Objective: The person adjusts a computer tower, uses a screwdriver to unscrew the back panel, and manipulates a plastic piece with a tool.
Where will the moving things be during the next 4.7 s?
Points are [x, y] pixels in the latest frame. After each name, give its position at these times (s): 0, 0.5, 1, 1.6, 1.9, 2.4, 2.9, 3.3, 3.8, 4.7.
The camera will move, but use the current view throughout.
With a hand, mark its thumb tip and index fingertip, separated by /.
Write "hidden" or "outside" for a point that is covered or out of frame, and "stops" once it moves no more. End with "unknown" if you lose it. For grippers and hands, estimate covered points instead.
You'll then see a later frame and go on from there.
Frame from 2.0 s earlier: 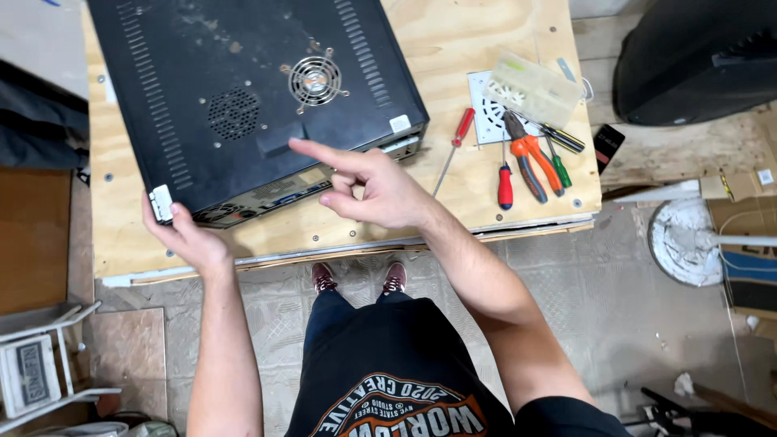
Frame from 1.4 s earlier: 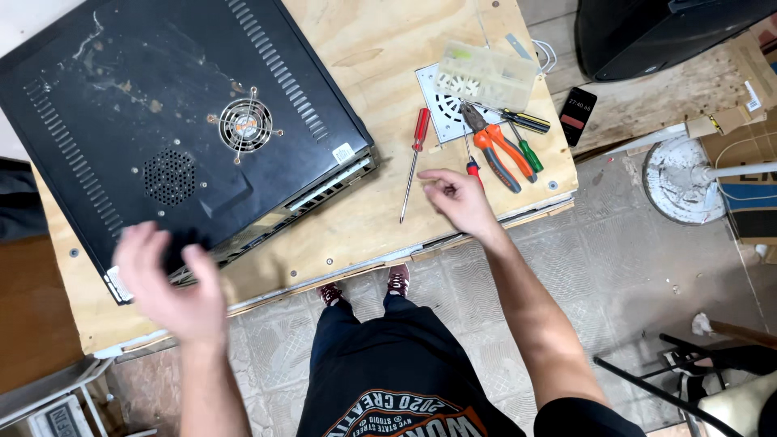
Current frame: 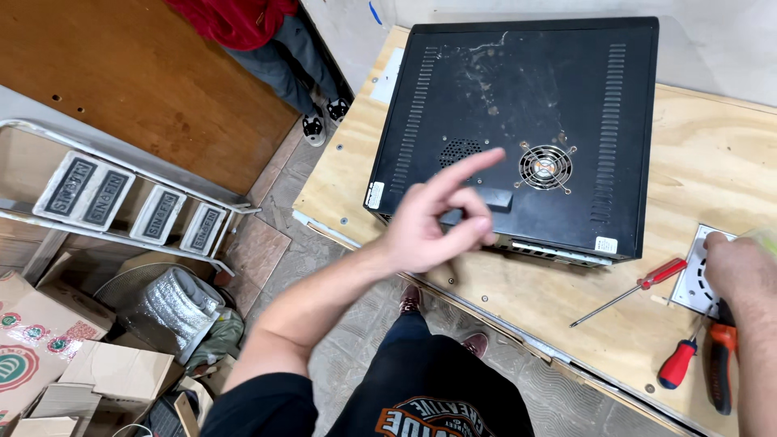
left hand: [489, 222]/[496, 153] [387, 233]/[369, 153] [380, 232]/[361, 164] [491, 226]/[506, 196] [487, 218]/[499, 200] [486, 218]/[501, 204] [489, 214]/[502, 203] stops
right hand: [724, 264]/[711, 245] [727, 273]/[717, 254] [719, 273]/[719, 266] [720, 252]/[712, 252] [707, 242]/[710, 239] [706, 249]/[721, 233] [724, 254]/[717, 238] [719, 249]/[712, 244] [721, 248]/[715, 245] [728, 260]/[720, 246]

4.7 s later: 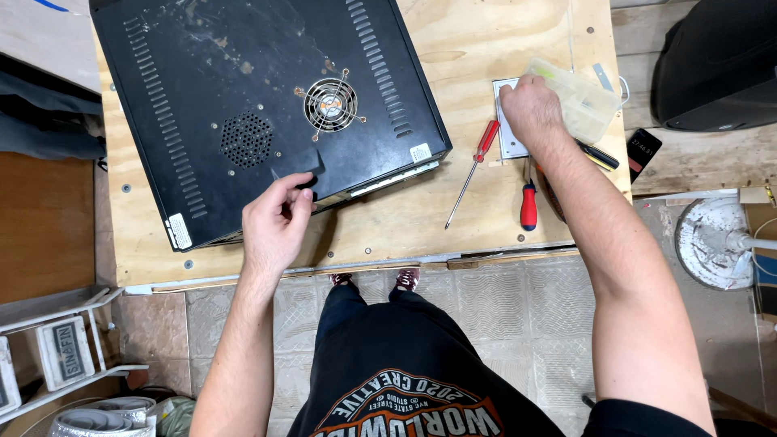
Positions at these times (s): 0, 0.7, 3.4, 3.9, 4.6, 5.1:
left hand: [305, 192]/[310, 180] [397, 176]/[399, 145] unknown
right hand: [525, 108]/[515, 98] [480, 116]/[470, 104] unknown

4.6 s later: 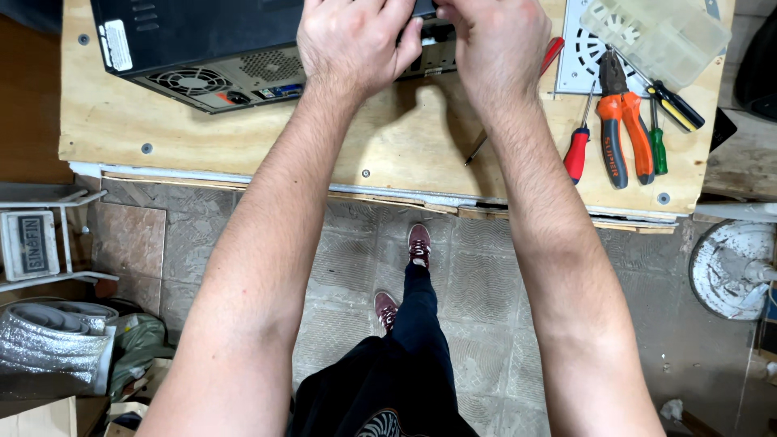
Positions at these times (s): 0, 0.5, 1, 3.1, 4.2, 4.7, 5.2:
left hand: [415, 15]/outside [421, 15]/outside [421, 13]/outside [143, 3]/[150, 33] [144, 11]/[149, 44] [148, 9]/[156, 43] outside

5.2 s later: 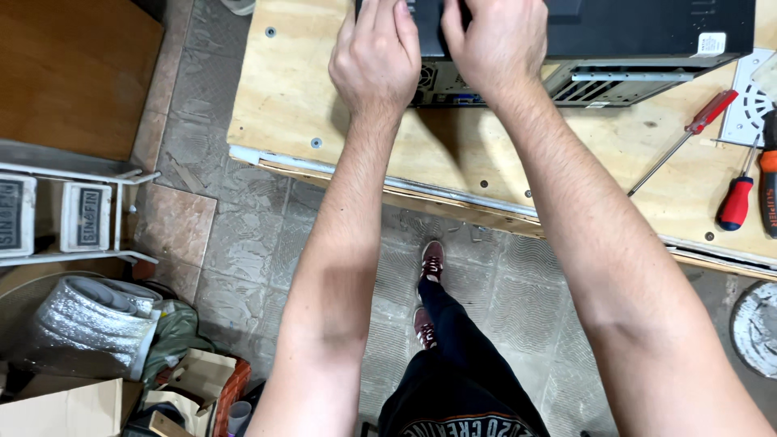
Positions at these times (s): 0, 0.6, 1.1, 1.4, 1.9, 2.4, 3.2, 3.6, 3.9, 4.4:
left hand: [398, 5]/[395, 4] [419, 73]/[408, 6] [414, 70]/[406, 16] [414, 74]/[405, 17] [412, 73]/[405, 16] stops
right hand: outside/[462, 9] [471, 1]/outside [433, 81]/[428, 71] [425, 80]/[425, 73] [426, 76]/[423, 71] [425, 73]/[422, 69] [422, 69]/[423, 70] [423, 68]/[423, 69] stops

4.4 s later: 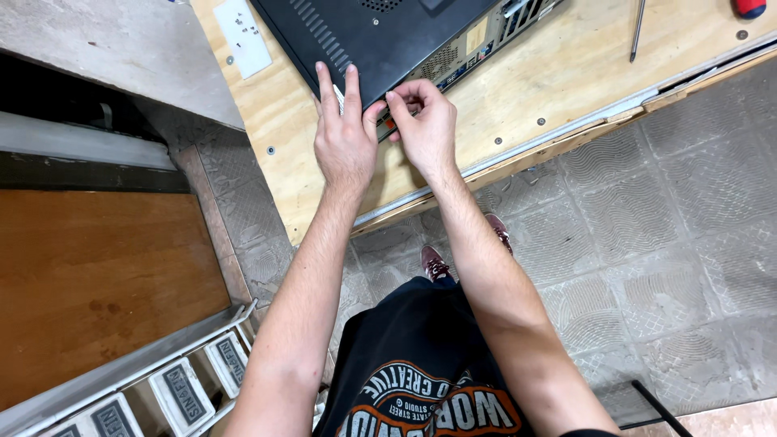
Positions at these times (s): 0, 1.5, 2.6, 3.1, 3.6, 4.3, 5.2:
long screwdriver with translucent red handle: [639, 22] [639, 22] [642, 18] [480, 142] [446, 161] stops
small metal screw: [388, 93] [547, 70] [580, 61] [404, 127] [387, 108] [392, 96] [392, 98]
left hand: [384, 100]/[351, 67] [540, 84]/[545, 71] [582, 65]/[587, 64] [424, 127]/[422, 121] [402, 119]/[410, 107] [403, 111]/[414, 101] [406, 109]/[411, 105]
right hand: [390, 92]/[393, 95] [554, 52]/[553, 50] [659, 24]/outside [523, 163]/[520, 136] [473, 197]/[477, 177] [463, 198]/[471, 182] [461, 197]/[472, 177]

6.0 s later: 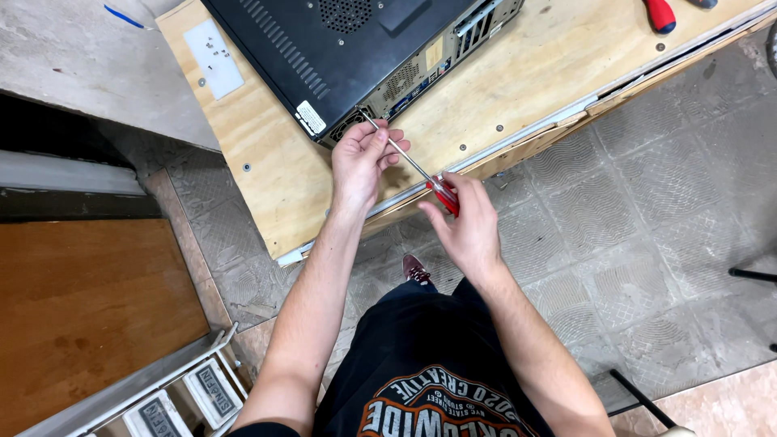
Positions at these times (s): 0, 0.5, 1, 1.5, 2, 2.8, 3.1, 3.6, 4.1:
left hand: [384, 132]/[386, 124] [429, 173]/[424, 157] [436, 188]/[424, 153] [435, 184]/[423, 149] [432, 175]/[420, 144] [434, 181]/[422, 142] [368, 146]/[360, 138] [336, 112]/[337, 94] [336, 111]/[336, 94]
right hand: [430, 198]/[441, 181] [431, 201]/[446, 187] [439, 203]/[451, 190] [440, 209]/[454, 192] [435, 211]/[453, 193] [431, 204]/[441, 183] [428, 197]/[431, 180] [423, 197]/[418, 175] [416, 198]/[412, 174]

